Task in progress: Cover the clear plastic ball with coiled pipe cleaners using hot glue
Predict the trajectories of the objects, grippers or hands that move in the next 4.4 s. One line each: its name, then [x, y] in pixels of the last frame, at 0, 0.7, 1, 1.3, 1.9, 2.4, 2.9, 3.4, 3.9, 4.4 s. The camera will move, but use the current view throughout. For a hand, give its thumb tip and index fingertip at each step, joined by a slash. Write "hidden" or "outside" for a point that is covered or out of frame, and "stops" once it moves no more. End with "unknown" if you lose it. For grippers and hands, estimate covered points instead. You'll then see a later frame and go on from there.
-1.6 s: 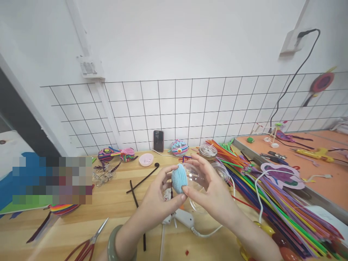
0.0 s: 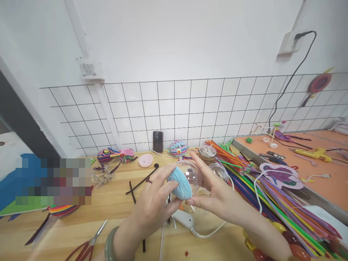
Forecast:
clear plastic ball with blue coil and tassel: [185, 181] [187, 184] [190, 187] [189, 191] [186, 187] [186, 179] [186, 177] [182, 179] [184, 177] [184, 179]
left hand: [176, 192]/[181, 185] [178, 200]/[189, 197] [178, 200]/[186, 208] [168, 191]/[173, 195] [162, 187]/[163, 196] [171, 188]/[172, 197] [177, 194]/[176, 177] [178, 199]/[172, 169] [174, 191]/[167, 161] [156, 163]/[162, 174]
right hand: [188, 200]/[192, 152] [196, 195]/[189, 151] [205, 212]/[192, 151] [193, 221]/[200, 158] [183, 211]/[208, 164] [187, 193]/[197, 151] [191, 179]/[189, 151] [191, 174]/[185, 156] [193, 162]/[177, 168] [197, 182]/[185, 157]

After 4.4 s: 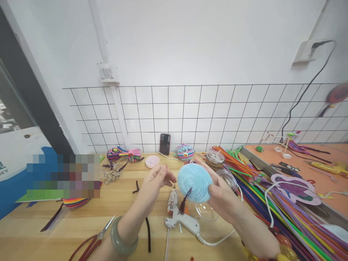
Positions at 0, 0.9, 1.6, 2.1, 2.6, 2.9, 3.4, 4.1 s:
clear plastic ball with blue coil and tassel: [195, 182] [183, 181] [168, 169] [171, 170] [172, 171] [177, 177] [183, 185] [184, 186]
red pipe cleaner: [254, 212] [254, 212] [254, 212] [200, 182] [206, 165] [210, 170] [200, 183] [201, 183]
left hand: [167, 164]/[172, 175] [194, 195]/[179, 164] [176, 176]/[162, 154] [177, 177]/[164, 155] [178, 177]/[164, 157] [185, 186]/[174, 162] [197, 200]/[184, 165] [196, 200]/[186, 168]
right hand: [209, 185]/[195, 161] [195, 185]/[194, 156] [218, 162]/[222, 165] [202, 182]/[204, 181] [212, 168]/[206, 167] [216, 171]/[214, 174] [207, 183]/[205, 187] [208, 182]/[206, 188]

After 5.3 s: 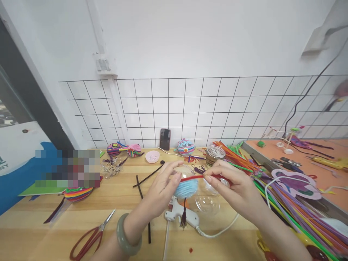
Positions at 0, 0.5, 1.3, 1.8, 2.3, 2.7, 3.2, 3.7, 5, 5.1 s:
clear plastic ball with blue coil and tassel: [184, 183] [181, 179] [174, 176] [177, 173] [180, 173] [181, 174] [185, 173] [185, 172] [179, 166] [182, 171]
red pipe cleaner: [200, 176] [199, 170] [198, 187] [191, 187] [190, 191] [191, 190] [192, 192] [189, 193] [194, 150] [198, 149]
left hand: [179, 174]/[185, 164] [169, 165]/[177, 159] [169, 163]/[175, 162] [172, 166]/[177, 169] [175, 169]/[185, 170] [177, 171]/[187, 176] [173, 169]/[191, 176] [177, 170]/[188, 183] [165, 159]/[169, 151] [170, 161]/[173, 153]
right hand: [207, 177]/[205, 182] [209, 174]/[201, 170] [199, 188]/[190, 172] [189, 192]/[186, 161] [185, 190]/[187, 162] [181, 195]/[190, 163] [183, 191]/[193, 161] [183, 191]/[193, 161] [194, 182]/[197, 153] [197, 181]/[203, 149]

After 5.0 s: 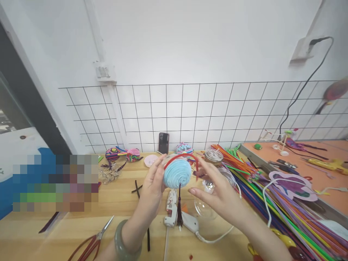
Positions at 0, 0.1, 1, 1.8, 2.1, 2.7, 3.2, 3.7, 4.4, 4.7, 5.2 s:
clear plastic ball with blue coil and tassel: [177, 170] [180, 175] [189, 191] [185, 185] [186, 184] [184, 183] [187, 187] [189, 188] [190, 190] stops
red pipe cleaner: [190, 154] [195, 153] [186, 179] [204, 182] [198, 172] [223, 180] [223, 200] stops
left hand: [163, 164]/[167, 156] [168, 166]/[171, 158] [181, 176]/[186, 167] [188, 189]/[182, 162] [190, 185]/[183, 165] [187, 182]/[177, 165] [190, 186]/[180, 168] [193, 189]/[182, 170] [195, 191]/[184, 171] stops
right hand: [192, 186]/[194, 157] [195, 185]/[200, 153] [186, 206]/[182, 174] [197, 191]/[188, 168] [204, 181]/[188, 168] [221, 161]/[215, 153] [233, 172]/[233, 167] [237, 176]/[240, 172] [231, 174]/[231, 169] [230, 175]/[231, 170] [232, 171]/[233, 167]

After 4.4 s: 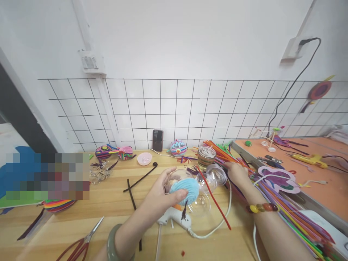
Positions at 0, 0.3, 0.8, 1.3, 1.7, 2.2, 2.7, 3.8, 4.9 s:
clear plastic ball with blue coil and tassel: [183, 188] [184, 189] [184, 190] [185, 189] [185, 190] [184, 189] [187, 191] [176, 183] [179, 183]
lilac pipe cleaner: hidden hidden hidden [227, 161] [228, 163] [223, 165] [210, 171] [191, 172] [191, 175]
left hand: [188, 190]/[177, 169] [188, 191]/[178, 169] [188, 191]/[178, 171] [188, 192]/[179, 172] [189, 190]/[180, 171] [191, 193]/[178, 169] [180, 182]/[183, 169] [168, 172]/[173, 164] [176, 172]/[194, 181]
right hand: [223, 170]/[224, 165] [222, 171]/[223, 166] [224, 168]/[225, 164] [231, 161]/[233, 157] [244, 155]/[242, 152] [251, 158]/[249, 145] [228, 164]/[224, 152] [204, 179]/[195, 172] [187, 181]/[182, 167]

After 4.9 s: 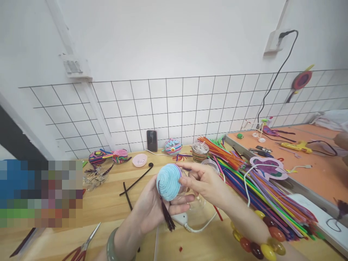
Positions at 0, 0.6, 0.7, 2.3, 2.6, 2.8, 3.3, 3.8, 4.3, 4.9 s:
clear plastic ball with blue coil and tassel: [171, 182] [166, 196] [166, 196] [169, 179] [169, 181] [168, 181] [174, 188] [180, 197] stops
lilac pipe cleaner: [181, 173] [169, 191] [168, 190] [219, 170] stops
lilac pipe cleaner: hidden hidden hidden hidden hidden hidden [247, 184] [216, 183] [214, 185] [206, 188]
left hand: [167, 172]/[185, 178] [160, 176]/[176, 178] [160, 176]/[176, 177] [162, 171]/[163, 164] [162, 170]/[164, 164] [162, 170]/[163, 164] [170, 174]/[171, 168] [171, 177]/[180, 174] [180, 186]/[184, 179] [176, 183]/[179, 176]
right hand: [177, 179]/[173, 166] [170, 217]/[165, 176] [170, 218]/[165, 177] [235, 165]/[237, 160] unknown

